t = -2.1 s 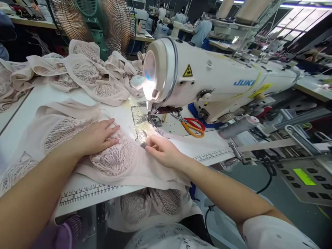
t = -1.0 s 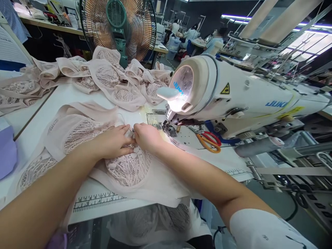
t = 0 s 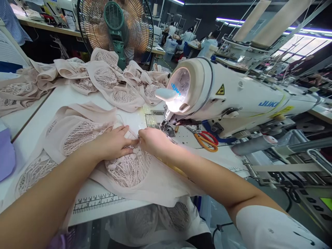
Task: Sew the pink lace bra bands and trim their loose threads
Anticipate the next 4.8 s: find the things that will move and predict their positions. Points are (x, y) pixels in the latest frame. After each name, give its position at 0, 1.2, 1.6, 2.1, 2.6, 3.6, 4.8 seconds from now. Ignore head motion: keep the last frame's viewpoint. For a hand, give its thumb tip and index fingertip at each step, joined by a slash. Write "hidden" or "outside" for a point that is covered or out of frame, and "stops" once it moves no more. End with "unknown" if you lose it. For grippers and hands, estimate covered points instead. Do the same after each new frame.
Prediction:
pink lace bra: (122, 163) (122, 166) (121, 166) (120, 167) (122, 167) (120, 167) (118, 155)
small gray metal blade: (139, 138) (153, 151) (143, 135) (140, 138) (150, 145) (148, 146) (167, 157)
left hand: (133, 151)/(139, 141) (138, 149)/(134, 145) (137, 167)/(141, 149) (137, 168)/(142, 152) (138, 167)/(145, 149) (138, 167)/(145, 150) (145, 161)/(142, 149)
right hand: (144, 139)/(142, 141) (156, 152)/(158, 157) (145, 138)/(145, 140) (143, 139)/(143, 141) (154, 147)/(152, 150) (152, 148)/(152, 151) (170, 162)/(170, 168)

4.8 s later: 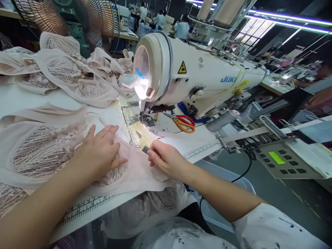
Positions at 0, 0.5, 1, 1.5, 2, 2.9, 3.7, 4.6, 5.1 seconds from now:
pink lace bra: (93, 159) (91, 153) (90, 152) (89, 150) (90, 149) (94, 161) (91, 161) (91, 160) (105, 165)
small gray metal blade: (146, 149) (141, 147) (134, 145) (139, 148) (139, 148) (176, 173) (130, 149) (142, 154) (177, 173)
left hand: (124, 158)/(121, 147) (130, 178)/(136, 153) (128, 176)/(136, 153) (128, 175)/(136, 153) (128, 175)/(135, 153) (124, 173)/(125, 162) (143, 176)/(137, 159) (144, 175)/(140, 158) (147, 181)/(146, 169)
right hand: (149, 153)/(151, 159) (147, 150)/(146, 153) (139, 147)/(139, 151) (146, 152)/(146, 155) (144, 151)/(143, 153) (180, 174)/(182, 181) (135, 150)/(132, 152) (150, 157)/(149, 160) (181, 171)/(184, 178)

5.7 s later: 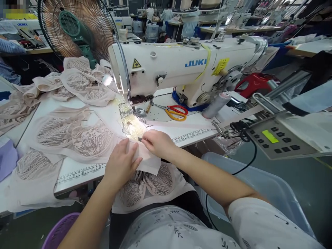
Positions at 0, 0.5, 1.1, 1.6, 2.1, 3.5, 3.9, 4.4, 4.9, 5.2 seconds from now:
pink lace bra: (93, 140) (94, 139) (94, 139) (95, 138) (94, 139) (97, 137) (99, 136) stops
small gray metal blade: (140, 140) (132, 139) (134, 139) (149, 141) (138, 141) (147, 144) (159, 148) (146, 143) (163, 148) (158, 148)
left hand: (140, 157)/(137, 143) (140, 158)/(137, 146) (140, 157)/(138, 145) (142, 157)/(142, 146) (146, 163)/(145, 151) (153, 168)/(152, 153) (153, 166)/(155, 150) (154, 165)/(151, 153) (153, 165)/(155, 150) (153, 165)/(156, 150)
right hand: (144, 140)/(144, 143) (138, 141)/(138, 143) (139, 141)/(140, 144) (152, 143)/(153, 147) (142, 143)/(143, 146) (151, 145)/(153, 150) (163, 151)/(164, 153) (150, 145)/(151, 149) (168, 152)/(169, 156) (163, 151)/(163, 154)

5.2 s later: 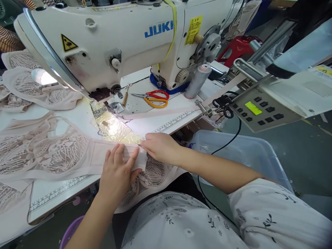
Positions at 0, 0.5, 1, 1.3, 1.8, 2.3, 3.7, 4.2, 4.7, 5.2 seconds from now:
pink lace bra: (65, 151) (67, 151) (56, 160) (53, 163) (54, 163) (56, 163) (63, 165) (64, 160) (61, 160) (58, 160)
small gray metal blade: (140, 145) (145, 145) (136, 143) hidden hidden hidden hidden (161, 114) stops
pink elastic strip: hidden hidden hidden hidden hidden (101, 137) (128, 146) (133, 153) (124, 147) (124, 144)
left hand: (138, 165)/(138, 148) (138, 165)/(137, 148) (134, 170)/(133, 153) (103, 162)/(102, 151) (104, 165)/(104, 153) (105, 169)/(106, 156) (100, 164)/(99, 154) (95, 160)/(97, 149) stops
right hand: (145, 148)/(147, 150) (149, 147)/(151, 150) (140, 146)/(135, 144) (111, 148)/(113, 150) (112, 147)/(114, 148) (113, 126)/(113, 128) (128, 133)/(128, 131) (101, 140)/(102, 140) (98, 138)/(102, 136) (99, 130)/(98, 130)

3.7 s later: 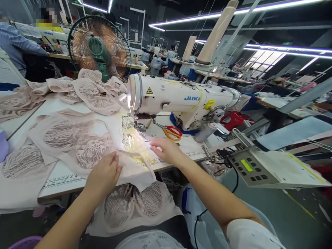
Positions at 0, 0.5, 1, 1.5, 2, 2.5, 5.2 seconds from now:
pink lace bra: (92, 152) (90, 150) (88, 149) (87, 147) (89, 150) (86, 146) (106, 150)
pink elastic strip: (145, 159) (144, 167) (138, 159) (139, 156) (148, 154) (140, 164) (86, 136)
left hand: (119, 164)/(118, 156) (114, 159)/(117, 151) (114, 159)/(117, 150) (114, 159)/(118, 150) (111, 172)/(117, 161) (113, 144)/(113, 141) (127, 121)/(125, 122)
right hand: (150, 148)/(149, 146) (123, 145)/(122, 146) (122, 143)/(124, 142) (126, 137)/(124, 137) (145, 130)/(144, 129) (128, 154)/(132, 152) (119, 151)/(121, 135)

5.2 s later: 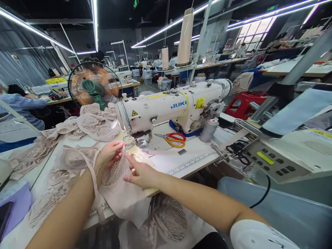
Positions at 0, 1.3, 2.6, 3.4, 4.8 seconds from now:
pink lace bra: (113, 178) (126, 167) (123, 167) (121, 170) (122, 171)
left hand: (127, 144)/(126, 145) (139, 159)/(140, 153) (141, 159)/(141, 152) stops
right hand: (125, 176)/(125, 159) (177, 150)/(174, 151) (172, 140)/(171, 141) (154, 172)/(149, 172) (152, 177)/(148, 167)

